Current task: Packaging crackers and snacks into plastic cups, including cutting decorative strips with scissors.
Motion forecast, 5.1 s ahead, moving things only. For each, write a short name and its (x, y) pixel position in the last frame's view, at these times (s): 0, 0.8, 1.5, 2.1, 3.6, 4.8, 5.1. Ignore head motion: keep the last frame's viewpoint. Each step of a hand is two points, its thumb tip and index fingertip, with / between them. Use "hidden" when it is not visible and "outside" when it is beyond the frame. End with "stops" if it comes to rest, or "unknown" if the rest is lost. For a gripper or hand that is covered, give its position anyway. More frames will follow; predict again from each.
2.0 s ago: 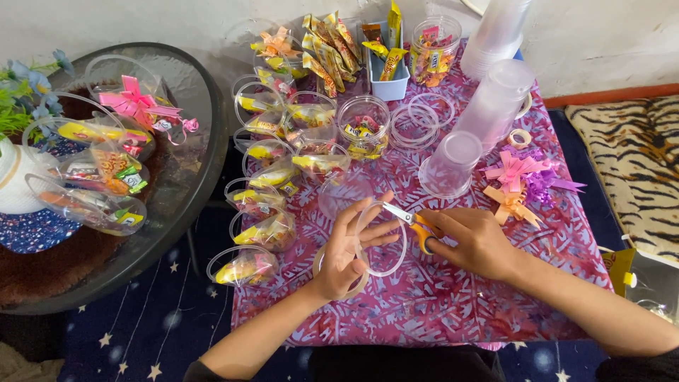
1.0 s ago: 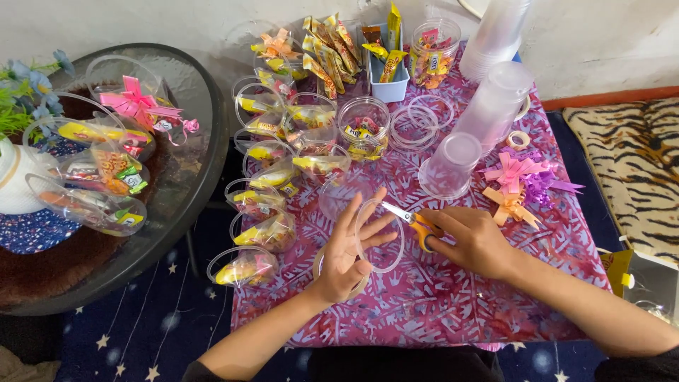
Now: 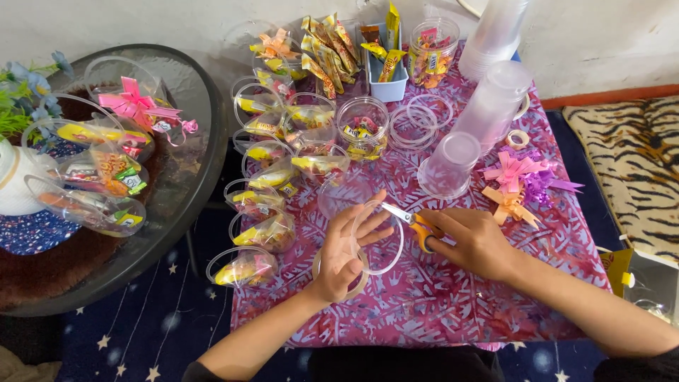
clear plastic cup-rim ring: (378, 238) (395, 240) (382, 237) (377, 234) (377, 235) (375, 234) (380, 239)
left hand: (358, 268)/(363, 203) (400, 275)/(380, 201) (358, 256)/(374, 196) (361, 265)/(362, 190) (351, 253)/(367, 200) (350, 259)/(363, 193) (355, 262)/(372, 198)

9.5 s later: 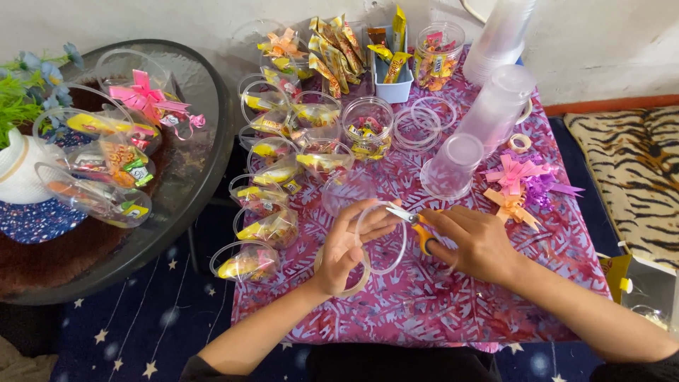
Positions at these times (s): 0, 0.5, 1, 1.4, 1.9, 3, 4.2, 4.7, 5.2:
left hand: (356, 255)/(373, 200) (356, 255)/(377, 198) (356, 254)/(384, 209) (348, 240)/(379, 197) (356, 251)/(381, 199) (354, 250)/(374, 195) (358, 247)/(381, 198) (351, 246)/(377, 193) (360, 256)/(386, 201)

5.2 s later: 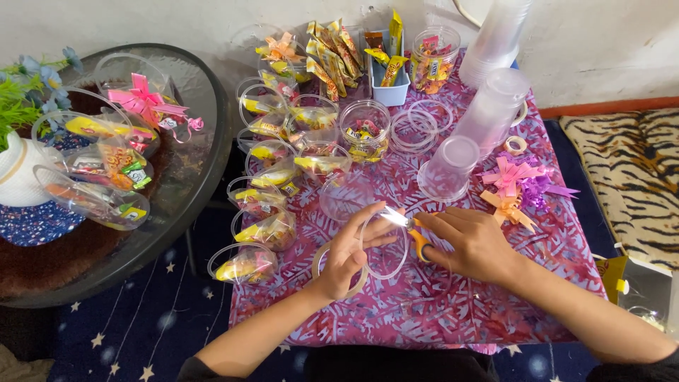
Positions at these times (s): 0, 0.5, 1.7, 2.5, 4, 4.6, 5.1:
orange-handled scissors: (413, 227) (413, 226) (415, 227) (428, 233) (422, 218) (425, 213) (420, 235)
clear plastic cup-rim ring: (383, 243) (380, 242) (375, 244) (407, 258) (423, 253) stops
clear rimless plastic cup: (347, 197) (347, 197) (347, 197) (347, 197) (384, 210) (370, 212) (388, 238)
left hand: (358, 257)/(384, 203) (353, 252)/(379, 199) (343, 236)/(376, 200) (409, 286)/(415, 237) (386, 233)/(373, 187) (375, 223)/(359, 179) (406, 274)/(386, 203)
right hand: (422, 241)/(418, 219) (427, 240)/(418, 218) (431, 236)/(419, 218) (420, 248)/(407, 226) (424, 227)/(413, 201) (424, 227)/(414, 201) (420, 245)/(410, 218)

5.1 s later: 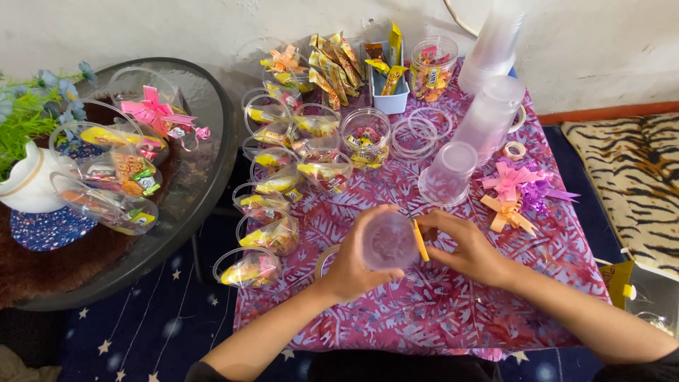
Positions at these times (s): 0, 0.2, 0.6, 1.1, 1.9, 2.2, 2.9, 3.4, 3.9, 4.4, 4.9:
orange-handled scissors: (419, 239) (423, 233) (434, 207) (453, 215) (429, 210) (421, 232) (417, 246) (418, 246) (420, 244) (423, 243) (428, 244)
clear rimless plastic cup: (387, 241) (378, 231) (381, 239) (387, 243) (379, 241) (372, 234) (375, 240) (375, 240) (370, 235) (368, 235) (373, 240)
left hand: (405, 276)/(386, 207) (382, 245)/(375, 202) (387, 237)/(382, 211) (399, 247)/(394, 221) (379, 224)/(379, 217) (367, 214)/(368, 210) (374, 219)/(373, 214) (372, 219)/(371, 215) (360, 214)/(356, 210) (363, 214)/(358, 210) (378, 222)/(374, 219)
right hand: (420, 248)/(409, 222) (421, 244)/(410, 219) (436, 241)/(422, 199) (419, 238)/(425, 215) (442, 222)/(416, 199) (420, 247)/(412, 218) (412, 267)/(405, 229) (412, 264)/(404, 229) (417, 259)/(407, 229) (422, 257)/(411, 232) (423, 263)/(413, 239)

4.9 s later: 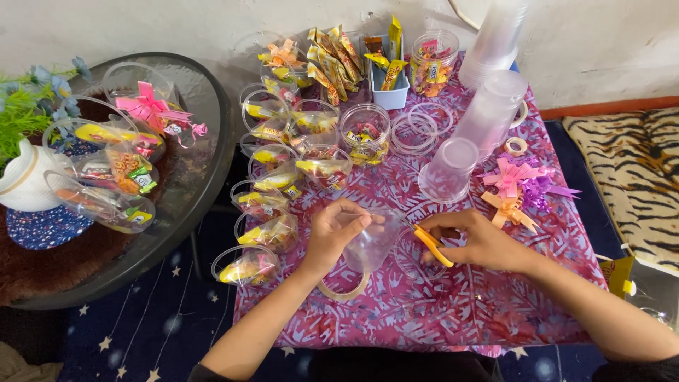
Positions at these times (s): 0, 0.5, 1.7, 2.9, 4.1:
orange-handled scissors: (428, 242) (427, 232) (438, 219) (436, 212) (443, 204)
clear rimless plastic cup: (372, 239) (370, 243) (393, 238) (388, 236) (395, 247)
left hand: (377, 220)/(374, 217) (368, 222)/(367, 194) (393, 240)/(390, 205) (395, 241)/(383, 191) (381, 220)/(401, 216)
right hand: (423, 261)/(412, 237) (421, 246)/(409, 223) (423, 229)/(426, 209) (412, 231)/(414, 209) (424, 223)/(425, 201)

